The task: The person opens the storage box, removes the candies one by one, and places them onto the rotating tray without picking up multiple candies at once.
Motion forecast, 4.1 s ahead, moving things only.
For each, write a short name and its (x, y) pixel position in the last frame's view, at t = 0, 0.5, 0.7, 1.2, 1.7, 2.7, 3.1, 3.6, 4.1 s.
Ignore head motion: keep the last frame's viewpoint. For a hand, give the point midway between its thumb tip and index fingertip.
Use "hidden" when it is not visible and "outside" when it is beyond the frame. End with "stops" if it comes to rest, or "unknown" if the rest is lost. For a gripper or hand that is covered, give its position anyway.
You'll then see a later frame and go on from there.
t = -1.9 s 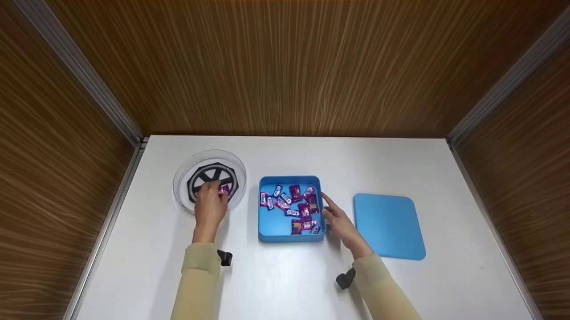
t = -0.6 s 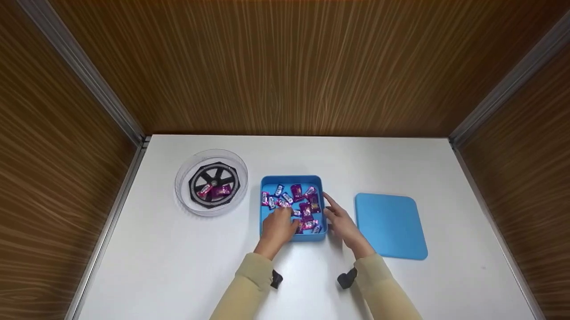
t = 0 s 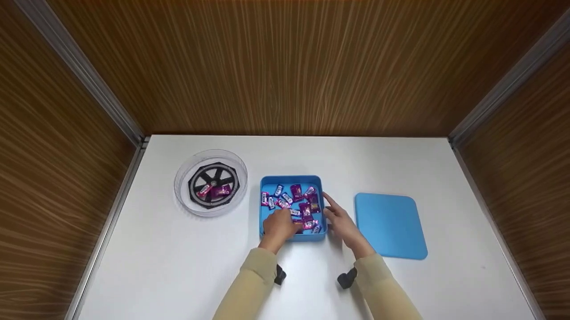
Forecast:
purple candy with gold label: (298, 227) (297, 228) (297, 224) (293, 214) (290, 212) (266, 203) (240, 197) (215, 194) (219, 196)
left hand: (303, 222) (302, 223) (301, 223) (300, 216) (299, 212) (275, 199) (246, 195) (221, 193) (227, 194)

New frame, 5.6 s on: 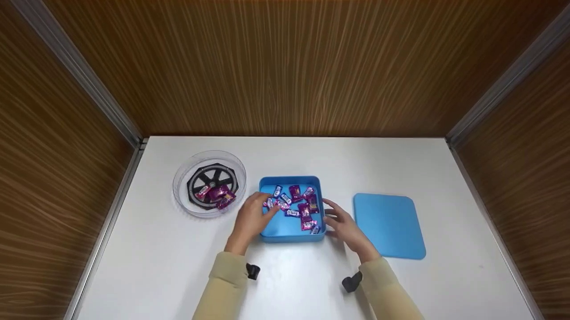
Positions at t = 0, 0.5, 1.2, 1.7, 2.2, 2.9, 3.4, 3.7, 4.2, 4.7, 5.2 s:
small blue and white candy: (292, 212) (292, 212) (294, 214) (291, 217) (291, 214) (288, 214) (273, 205) (252, 196) (230, 191) (231, 186) (237, 184)
left hand: (281, 199) (298, 212) (299, 214) (292, 214) (293, 214) (294, 213) (281, 204) (260, 195) (234, 186) (236, 184) (250, 183)

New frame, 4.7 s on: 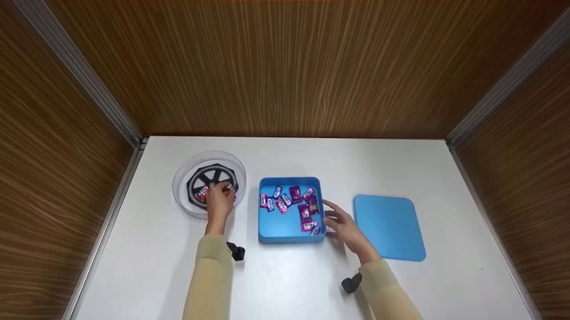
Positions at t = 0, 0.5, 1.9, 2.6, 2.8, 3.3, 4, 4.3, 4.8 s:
purple wrapped candy: (305, 213) (305, 213) (305, 213) (306, 213) (306, 213) (303, 219) (302, 222) (301, 221) (290, 204)
left hand: (236, 185) (250, 184) (313, 215) (318, 215) (316, 216) (312, 217) (308, 217) (304, 215) (291, 201)

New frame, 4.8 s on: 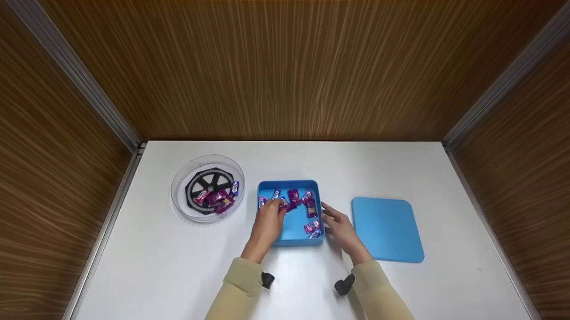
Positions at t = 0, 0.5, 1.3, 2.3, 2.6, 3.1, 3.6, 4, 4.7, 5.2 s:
purple wrapped candy: (289, 207) (242, 192) (202, 188) (209, 186) stops
small blue and white candy: (315, 234) (315, 234) (315, 234) (315, 234) (315, 234) (315, 234) (315, 234) (315, 234) (313, 231) (301, 225)
small pink and white candy: (312, 227) (312, 227) (312, 227) (312, 227) (312, 227) (312, 227) (312, 227) (313, 226) (311, 224) (300, 217)
left hand: (290, 204) (245, 193) (205, 191) (224, 188) (249, 191) (290, 208) (314, 218) (316, 223) (314, 223) (304, 220)

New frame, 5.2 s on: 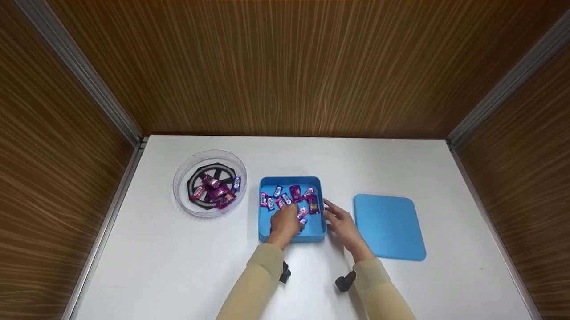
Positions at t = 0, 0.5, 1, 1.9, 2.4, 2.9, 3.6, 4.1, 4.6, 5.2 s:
small blue and white candy: (303, 221) (292, 217) (292, 210) (276, 202) (240, 193) (225, 189) (230, 183) stops
left hand: (305, 216) (297, 215) (300, 210) (283, 198) (244, 190) (228, 188) (231, 183) (253, 187) (289, 203) (288, 205)

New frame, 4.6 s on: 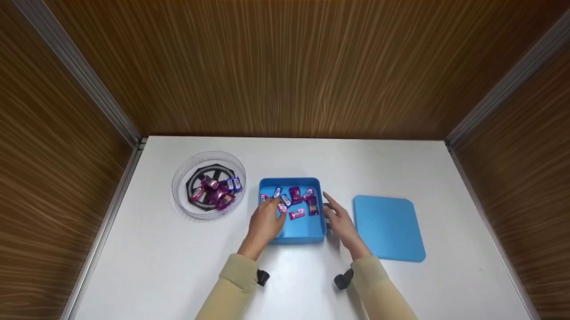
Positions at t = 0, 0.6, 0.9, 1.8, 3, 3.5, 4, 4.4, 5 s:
small blue and white candy: (269, 204) (269, 204) hidden hidden hidden hidden hidden (260, 200) (229, 197)
left hand: (288, 204) (287, 207) (289, 207) (286, 216) (290, 217) (290, 213) (285, 204) (267, 196) (221, 193)

